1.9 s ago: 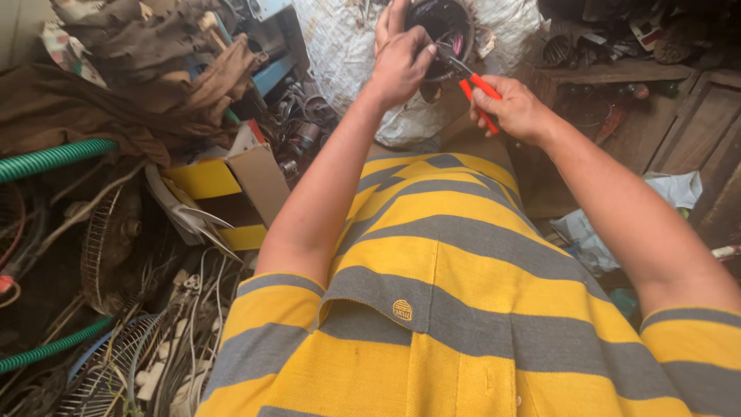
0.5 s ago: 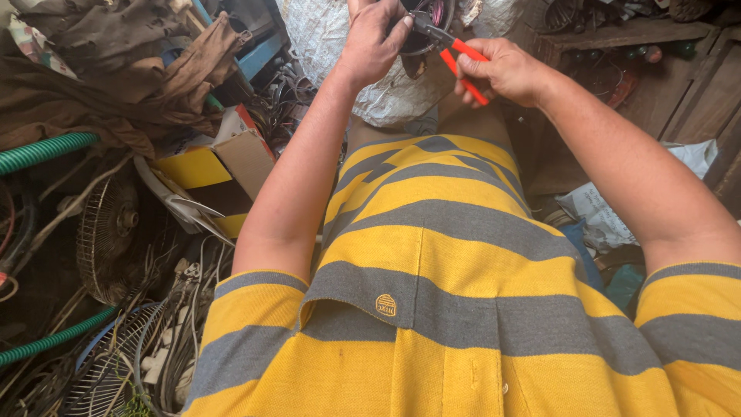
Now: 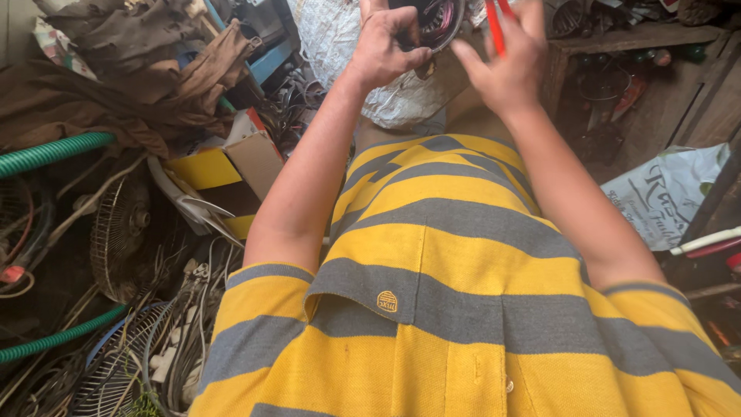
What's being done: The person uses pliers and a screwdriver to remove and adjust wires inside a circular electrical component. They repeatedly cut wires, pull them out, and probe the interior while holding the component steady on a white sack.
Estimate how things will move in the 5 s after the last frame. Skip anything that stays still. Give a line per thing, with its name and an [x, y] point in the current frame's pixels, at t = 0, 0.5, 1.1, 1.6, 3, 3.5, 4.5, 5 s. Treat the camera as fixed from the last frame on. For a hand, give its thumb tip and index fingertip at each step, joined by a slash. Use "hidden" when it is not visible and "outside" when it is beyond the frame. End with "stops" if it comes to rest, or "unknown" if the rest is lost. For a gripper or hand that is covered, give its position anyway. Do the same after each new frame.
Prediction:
red-handled cutting pliers: [496, 19] [473, 44] [451, 70] [457, 68] [443, 44] [440, 43] outside outside
round motor stator housing: [428, 21] [417, 14] [417, 8] [426, 14] [405, 17] [409, 12] outside outside
left hand: [426, 56]/[407, 43] [433, 24]/[424, 22] [425, 42]/[411, 24] [425, 40]/[417, 24] [406, 43]/[397, 14] [405, 45]/[394, 19] [416, 7]/outside outside

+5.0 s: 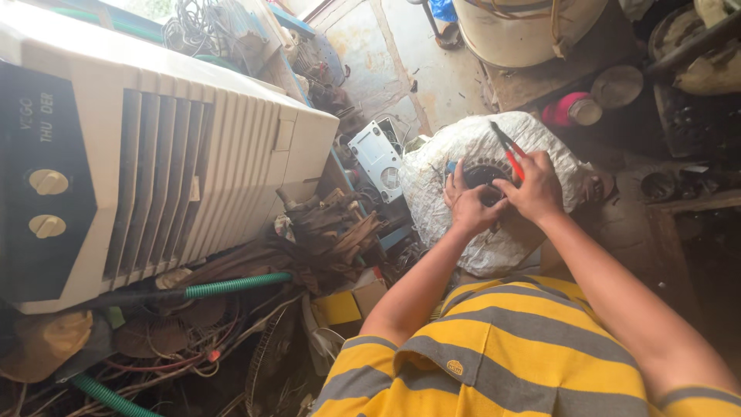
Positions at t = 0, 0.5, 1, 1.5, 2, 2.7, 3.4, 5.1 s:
red-handled cutting pliers: [511, 154] [552, 219] [532, 231] [541, 222] [543, 221] [540, 227] [542, 210] [547, 224]
round motor stator housing: [483, 185] [481, 191] [490, 192] [496, 189] [502, 200] [506, 208] [503, 213] [504, 217]
left hand: [508, 201]/[496, 193] [496, 189]/[486, 191] [503, 233]/[494, 204] [508, 226]/[496, 207] [508, 227]/[496, 209] [506, 231]/[497, 213] stops
right hand: [498, 184]/[517, 170] [549, 234]/[542, 229] [537, 248]/[528, 238] [546, 234]/[542, 231] [548, 228]/[553, 238] [552, 231]/[554, 242] [559, 218]/[565, 216] [547, 233]/[563, 246]

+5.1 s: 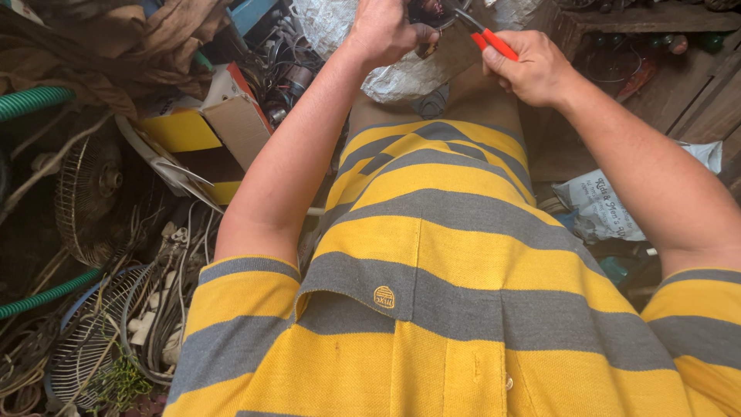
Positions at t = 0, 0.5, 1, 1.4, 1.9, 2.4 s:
red-handled cutting pliers: [485, 37] [506, 6] outside [558, 157] [635, 181] [685, 229]
round motor stator housing: [433, 12] outside outside outside outside outside

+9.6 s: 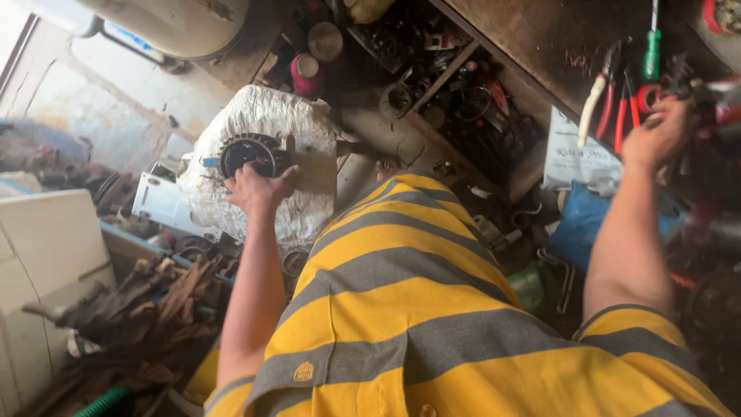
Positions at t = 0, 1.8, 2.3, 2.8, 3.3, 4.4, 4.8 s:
red-handled cutting pliers: [626, 107] hidden [330, 142] [309, 163] [302, 153] [319, 160] [315, 164]
round motor stator housing: [251, 160] [266, 156] [270, 169] [269, 161] [278, 150] [286, 150] [284, 154]
left hand: [295, 170]/[251, 165] [280, 150]/[282, 158] [282, 170]/[281, 172] [292, 171]/[284, 166] [312, 169]/[288, 163] [312, 179]/[288, 168] [311, 181]/[287, 169]

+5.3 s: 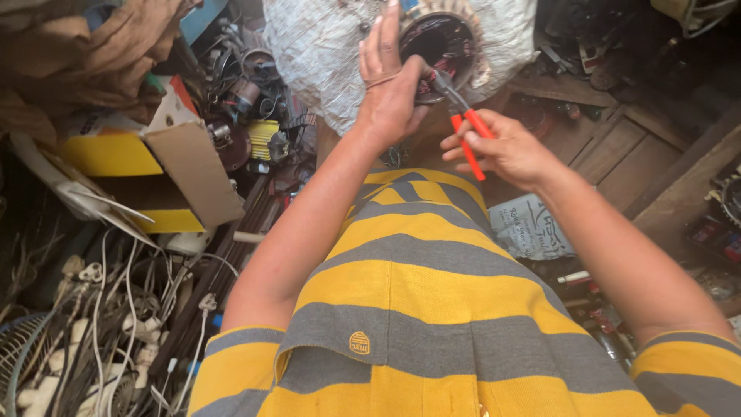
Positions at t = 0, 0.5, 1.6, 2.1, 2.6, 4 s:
red-handled cutting pliers: [464, 119] [467, 115] [494, 140] [461, 25] [481, 51] [473, 110]
round motor stator housing: [438, 51] [445, 54] [435, 55] [421, 32] [417, 31] [432, 52]
left hand: [422, 106]/[424, 72] [426, 107]/[428, 73] [432, 106]/[423, 67] [419, 51]/[417, 25] [439, 66]/[419, 56] [438, 95]/[426, 57]
right hand: [463, 135]/[456, 131] [472, 127]/[465, 132] [490, 147]/[483, 144] [426, 58]/[462, 50] [458, 62]/[483, 48] [480, 149]/[462, 118]

